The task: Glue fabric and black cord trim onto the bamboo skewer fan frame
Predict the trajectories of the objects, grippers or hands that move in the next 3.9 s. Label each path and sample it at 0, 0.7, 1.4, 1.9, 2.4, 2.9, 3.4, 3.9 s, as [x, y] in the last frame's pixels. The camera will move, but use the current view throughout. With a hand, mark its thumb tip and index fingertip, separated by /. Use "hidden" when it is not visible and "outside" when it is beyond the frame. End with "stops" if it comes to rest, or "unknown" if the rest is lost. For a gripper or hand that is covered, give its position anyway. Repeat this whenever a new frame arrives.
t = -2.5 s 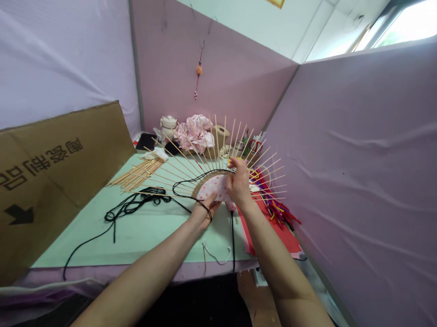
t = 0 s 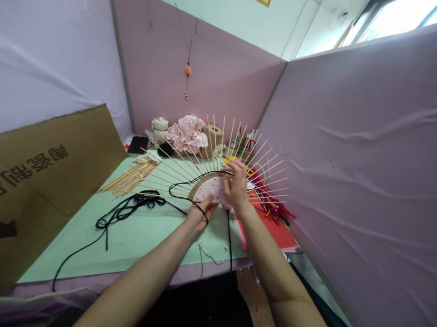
long black cord: [188, 183] [186, 178] [185, 185] [187, 186] [188, 188] [191, 191] stops
left hand: [215, 193]/[212, 187] [207, 188]/[203, 183] [206, 188]/[204, 180] [208, 188]/[206, 181] [209, 188]/[207, 182] [211, 189]/[207, 182] stops
right hand: [228, 177]/[227, 164] [239, 182]/[240, 179] [221, 177]/[220, 168] [220, 175]/[223, 166] [220, 177]/[221, 169] [225, 175]/[226, 166] [222, 179]/[220, 172] [227, 182]/[224, 173]

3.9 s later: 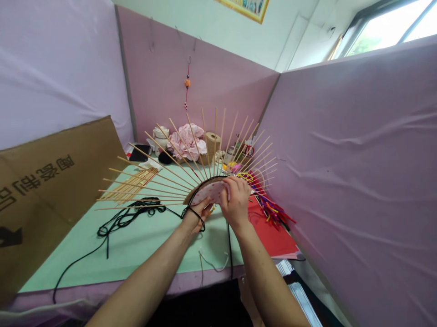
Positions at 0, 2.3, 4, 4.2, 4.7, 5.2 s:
bamboo skewer fan frame with pink fabric: [208, 183] hidden [195, 173] [193, 173] [191, 171] [189, 171]
long black cord: [190, 200] [184, 199] [187, 185] [206, 204] [201, 202] [200, 202]
pink hot glue gun: [224, 208] [224, 208] [224, 208] [224, 206] [223, 202] [230, 199]
right hand: [226, 188]/[223, 179] [200, 210]/[196, 203] [192, 187]/[191, 189] [213, 181]/[211, 181] [228, 196]/[231, 195] [228, 198]/[230, 203]

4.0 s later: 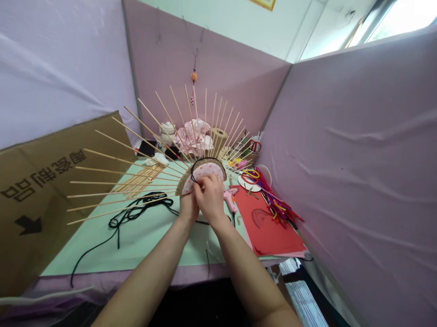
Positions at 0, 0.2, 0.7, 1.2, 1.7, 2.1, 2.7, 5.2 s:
bamboo skewer fan frame with pink fabric: [202, 168] [200, 168] [198, 167] [196, 166] [204, 169] [209, 174] [209, 177] [207, 178]
long black cord: [194, 180] [213, 199] [208, 198] [207, 197] [208, 198] [211, 201] stops
pink hot glue gun: [230, 198] [230, 198] [230, 198] [237, 195] [253, 190] [243, 185] [242, 186] hidden
left hand: [202, 182]/[198, 179] [203, 182]/[196, 176] [200, 181]/[191, 175] [198, 180]/[188, 174] [205, 183]/[197, 177] [214, 187]/[207, 178] stops
right hand: [199, 182]/[198, 184] [220, 176]/[218, 176] [234, 192]/[237, 191] [235, 194]/[237, 199] [252, 191]/[242, 193] [240, 191]/[231, 195] [240, 192]/[232, 196] unknown

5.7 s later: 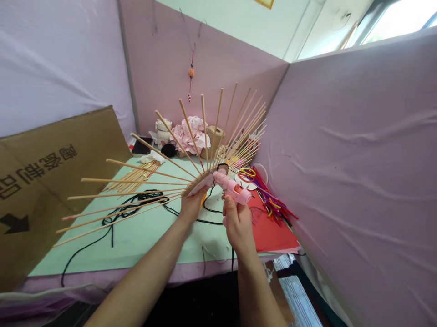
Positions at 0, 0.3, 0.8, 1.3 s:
bamboo skewer fan frame with pink fabric: [203, 176] [203, 176] [200, 169] [195, 166]
pink hot glue gun: hidden hidden [255, 186] [228, 194]
left hand: [210, 185]/[207, 177] [210, 184]/[207, 176] [204, 181]/[197, 174] [200, 179]/[192, 172]

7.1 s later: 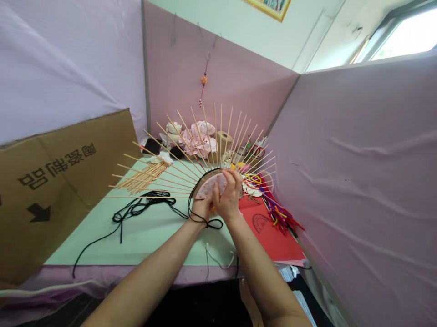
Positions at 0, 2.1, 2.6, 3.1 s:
right hand: [217, 184]/[222, 171] [216, 188]/[219, 176] [229, 183]/[237, 171] [224, 186]/[231, 174]

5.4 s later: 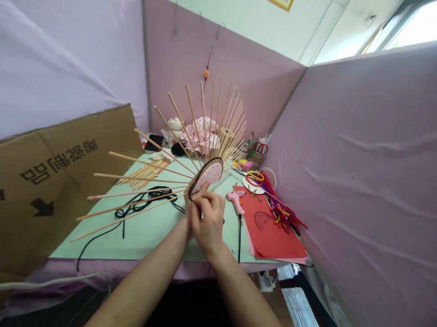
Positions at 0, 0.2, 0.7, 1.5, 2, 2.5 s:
bamboo skewer fan frame with pink fabric: [206, 169] [207, 170] [205, 169] [206, 169] [209, 175] [210, 177]
long black cord: [190, 192] [216, 182] [213, 195] [214, 194] [212, 200] [214, 200]
pink hot glue gun: [236, 200] [236, 198] [237, 196] [254, 192] [241, 194] [238, 193]
right hand: [196, 204]/[195, 201] [229, 186]/[226, 187] [236, 196]/[240, 195] [255, 193]/[244, 194] [235, 202]/[224, 201] [233, 202]/[224, 199]

